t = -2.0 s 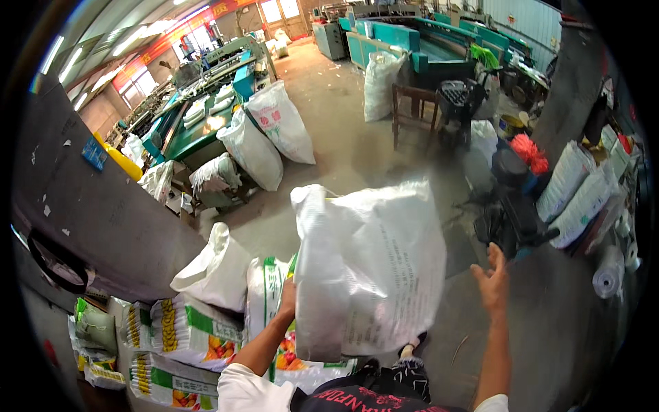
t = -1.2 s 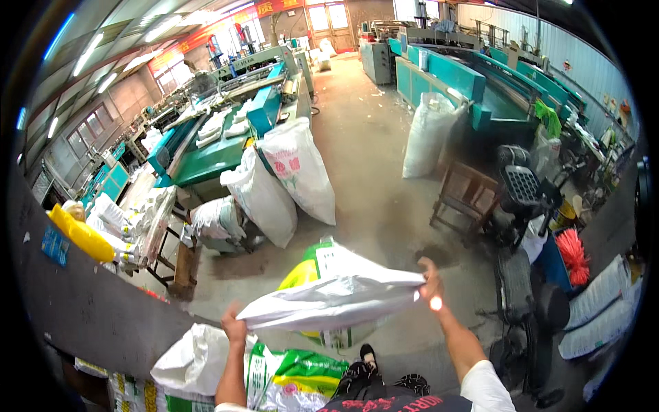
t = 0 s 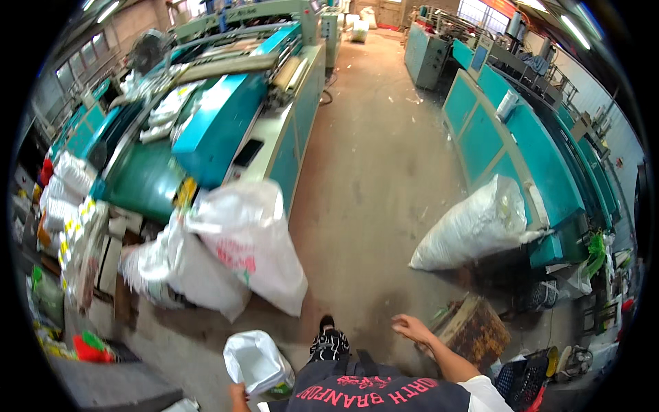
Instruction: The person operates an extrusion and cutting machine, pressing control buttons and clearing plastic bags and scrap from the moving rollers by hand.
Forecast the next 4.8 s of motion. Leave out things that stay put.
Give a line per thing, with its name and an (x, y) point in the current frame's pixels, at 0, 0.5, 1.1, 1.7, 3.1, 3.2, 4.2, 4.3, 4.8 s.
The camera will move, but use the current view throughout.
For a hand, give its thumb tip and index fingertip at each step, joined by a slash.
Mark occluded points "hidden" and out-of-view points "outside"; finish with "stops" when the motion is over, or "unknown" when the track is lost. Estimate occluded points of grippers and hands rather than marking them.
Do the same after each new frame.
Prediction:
left hand: (242, 379)/(239, 384) (312, 193)/(309, 193) (323, 116)/(320, 118) (329, 106)/(328, 110) (333, 64)/(333, 67) (332, 66)/(332, 68) (329, 71)/(329, 72) stops
right hand: (394, 330)/(394, 324) (426, 281)/(428, 283) (404, 148)/(406, 150) (397, 72)/(397, 73) (318, 21)/(315, 19) (317, 22)/(315, 20) (316, 27)/(315, 26) stops

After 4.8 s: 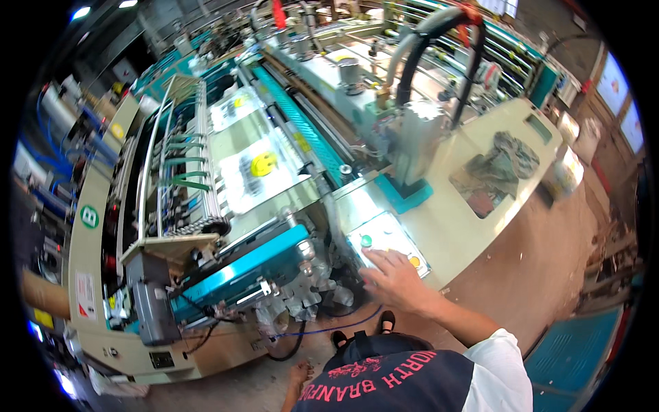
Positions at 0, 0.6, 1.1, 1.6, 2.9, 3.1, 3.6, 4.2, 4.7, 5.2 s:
left hand: (306, 364)/(309, 362) (319, 353)/(320, 351) (315, 364)/(317, 363) (311, 354)/(312, 351) (390, 248)/(378, 230) (394, 247)/(384, 230) (393, 250)/(384, 231) (407, 277)/(385, 253) (406, 274)/(386, 251) (372, 260)/(362, 240)
right hand: (372, 287)/(368, 270) (409, 271)/(415, 248) (411, 271)/(417, 250) (415, 264)/(424, 246) (447, 231)/(453, 225) (450, 233)/(453, 228) (453, 232)/(455, 230) (450, 233)/(456, 225) (456, 228)/(461, 222) (457, 228)/(460, 223)

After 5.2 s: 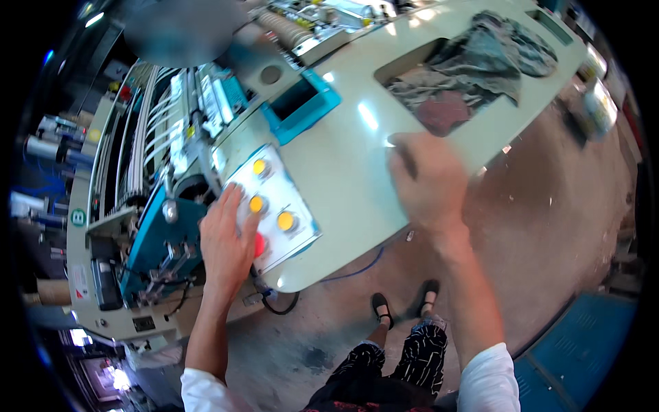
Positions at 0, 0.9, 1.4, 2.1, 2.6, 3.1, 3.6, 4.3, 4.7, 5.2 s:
left hand: (249, 219)/(233, 192) (217, 201)/(208, 202) (221, 208)/(208, 207) (249, 211)/(228, 197) (247, 213)/(229, 201) (248, 207)/(232, 197) (259, 214)/(234, 199) (297, 245)/(250, 236) (294, 258)/(251, 247) (307, 262)/(256, 251)
right hand: (389, 156)/(394, 146) (548, 48)/(550, 51) (537, 47)/(542, 55) (545, 48)/(548, 56) stops

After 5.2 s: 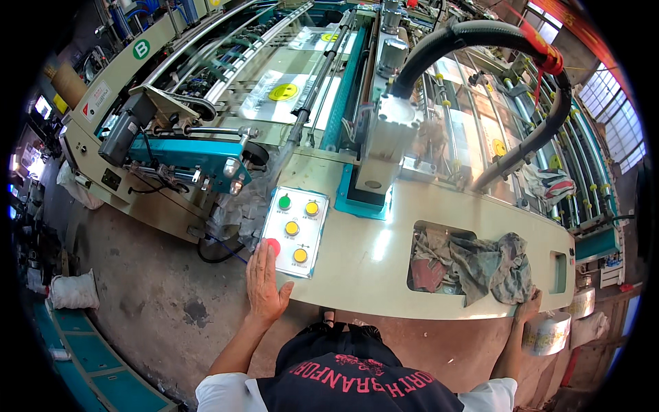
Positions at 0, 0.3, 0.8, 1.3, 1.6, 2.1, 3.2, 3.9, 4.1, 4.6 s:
left hand: (294, 282)/(270, 248) (298, 287)/(272, 252) (309, 276)/(289, 242) (308, 266)/(292, 237) (326, 253)/(315, 218) (314, 244)/(313, 211) (325, 240)/(313, 211) (312, 233)/(307, 208) stops

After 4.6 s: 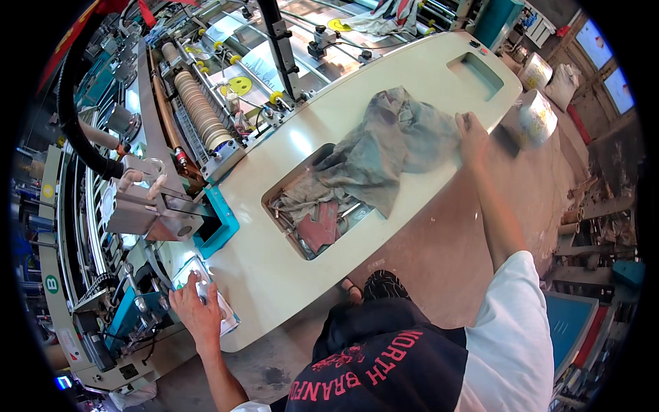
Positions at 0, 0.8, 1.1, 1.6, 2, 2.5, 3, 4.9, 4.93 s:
translucent printed plastic bag: hidden hidden hidden hidden hidden hidden hidden (163, 300) (156, 315)
left hand: (211, 286)/(193, 275) (212, 296)/(191, 280) (215, 312)/(193, 298) (234, 314)/(207, 304) (232, 307)/(203, 296) (233, 301)/(205, 292) (233, 303)/(206, 294) (138, 354)/(136, 361) (148, 357)/(143, 361)
right hand: (458, 115)/(463, 122) (458, 114)/(463, 120) (462, 112)/(466, 117) (471, 110)/(476, 111) (468, 112)/(474, 115) (467, 111)/(471, 116) (463, 113)/(467, 115) (474, 135)/(479, 129) (474, 135)/(478, 128)

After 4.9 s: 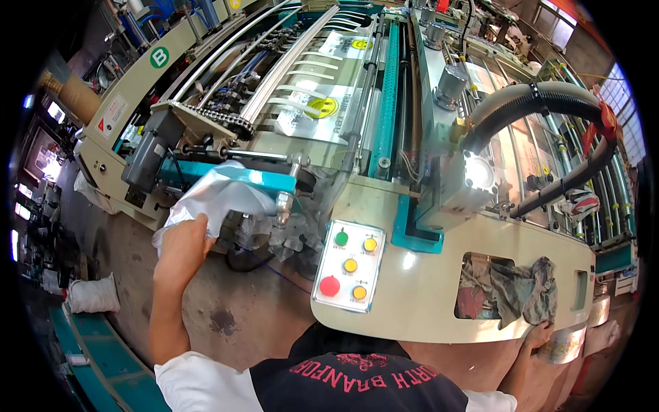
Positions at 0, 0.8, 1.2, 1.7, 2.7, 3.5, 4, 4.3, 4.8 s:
translucent printed plastic bag: (224, 196) (230, 200) (231, 122) stops
smiley-face plastic bag: hidden hidden (318, 110) (313, 116) (314, 115) (281, 138) (285, 124) (281, 126) (287, 127)
left hand: (210, 237)/(197, 234) (263, 139)/(262, 137) (286, 128)/(286, 126) (273, 122)/(271, 127) (321, 132)/(322, 126) (298, 108)/(296, 112) (292, 142)/(305, 125) (290, 147)/(300, 124) (303, 141)/(312, 129)
right hand: (548, 321)/(552, 319) (548, 323)/(552, 322) (547, 331)/(551, 330) stops

